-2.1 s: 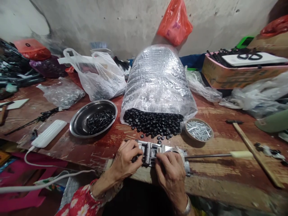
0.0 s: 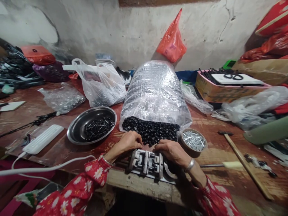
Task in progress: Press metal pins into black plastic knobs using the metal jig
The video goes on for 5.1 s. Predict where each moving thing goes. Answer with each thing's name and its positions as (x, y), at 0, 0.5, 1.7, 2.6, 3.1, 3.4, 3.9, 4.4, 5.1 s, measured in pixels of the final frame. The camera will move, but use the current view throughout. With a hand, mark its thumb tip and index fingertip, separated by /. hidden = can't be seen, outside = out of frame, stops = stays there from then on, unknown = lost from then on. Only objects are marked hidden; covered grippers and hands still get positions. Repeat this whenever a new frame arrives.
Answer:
silver metal pin: hidden hidden hidden hidden hidden hidden hidden (180, 141) (148, 154)
left hand: (141, 146)/(142, 145) (137, 148)/(141, 144) (138, 156)/(143, 154) (137, 156)/(140, 156) (138, 155)/(140, 154) stops
right hand: (160, 149)/(153, 153) (166, 154)/(162, 150) (157, 159)/(154, 157) (156, 158)/(155, 157) (186, 148)/(183, 145) (192, 136)/(189, 133) (194, 136)/(193, 137) (187, 143)/(186, 146) (153, 157)/(150, 158)

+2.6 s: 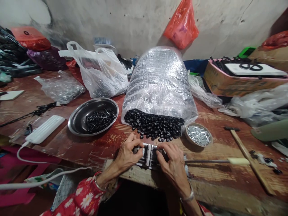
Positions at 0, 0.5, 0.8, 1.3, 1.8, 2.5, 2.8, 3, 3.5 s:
silver metal pin: hidden hidden hidden hidden (186, 136) (152, 148) (150, 149) stops
right hand: (160, 151)/(158, 151) (193, 144)/(189, 140) (198, 131)/(196, 128) (201, 131)/(199, 132) (194, 138)/(193, 141) (157, 151)/(153, 152) (159, 155)/(154, 154) (158, 158)/(154, 158) (165, 161)/(160, 157)

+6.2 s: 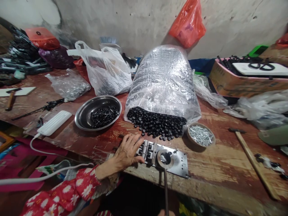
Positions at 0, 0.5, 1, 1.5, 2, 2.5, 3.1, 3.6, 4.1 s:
metal jig lever with cream handle: hidden hidden (211, 184) (219, 162) stops
pin with black knobs on its ends: (145, 150) (145, 150) (146, 151) (123, 123) (119, 125) (112, 128) stops
left hand: (145, 164)/(144, 140) (139, 154)/(145, 146) (141, 154)/(146, 153) (123, 126)/(124, 126) (110, 119)/(110, 114) (145, 134)/(142, 134) (140, 139)/(143, 137) (140, 153)/(144, 151) (139, 153)/(143, 151)

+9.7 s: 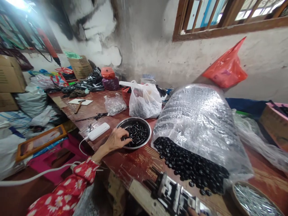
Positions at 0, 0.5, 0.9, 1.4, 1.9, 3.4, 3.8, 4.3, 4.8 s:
silver metal pin: hidden hidden (154, 136) (155, 148) hidden hidden hidden hidden hidden
silver metal pin: hidden hidden hidden hidden hidden hidden hidden (225, 190) (188, 193)
left hand: (131, 139)/(128, 138) (142, 149)/(140, 151) (151, 143)/(153, 138) (154, 150)/(156, 147) (158, 176)/(162, 176) (164, 168)/(165, 170) stops

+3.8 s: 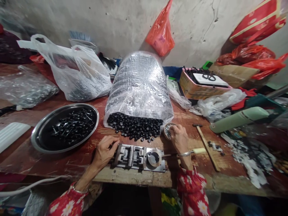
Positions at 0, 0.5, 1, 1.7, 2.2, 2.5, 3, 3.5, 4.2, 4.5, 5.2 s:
silver metal pin: hidden (159, 133) (137, 149) (135, 150) hidden hidden hidden hidden hidden hidden hidden
left hand: (118, 141)/(119, 142) (117, 141)/(119, 142) (117, 141)/(119, 143) (117, 141)/(119, 143) (117, 141)/(119, 143) (117, 141)/(119, 143) (117, 141)/(119, 143) (117, 142)/(119, 143) (126, 132)/(129, 130) (126, 132)/(127, 132) (123, 150)/(126, 148)
right hand: (171, 128)/(170, 130) (163, 135)/(160, 135) (142, 148)/(140, 150) (141, 147)/(137, 147) (171, 130)/(169, 129) (171, 130)/(170, 132) (141, 153)/(137, 157) (136, 157)/(132, 160) (140, 134)/(137, 133) (142, 134)/(141, 136) (141, 150)/(140, 152)

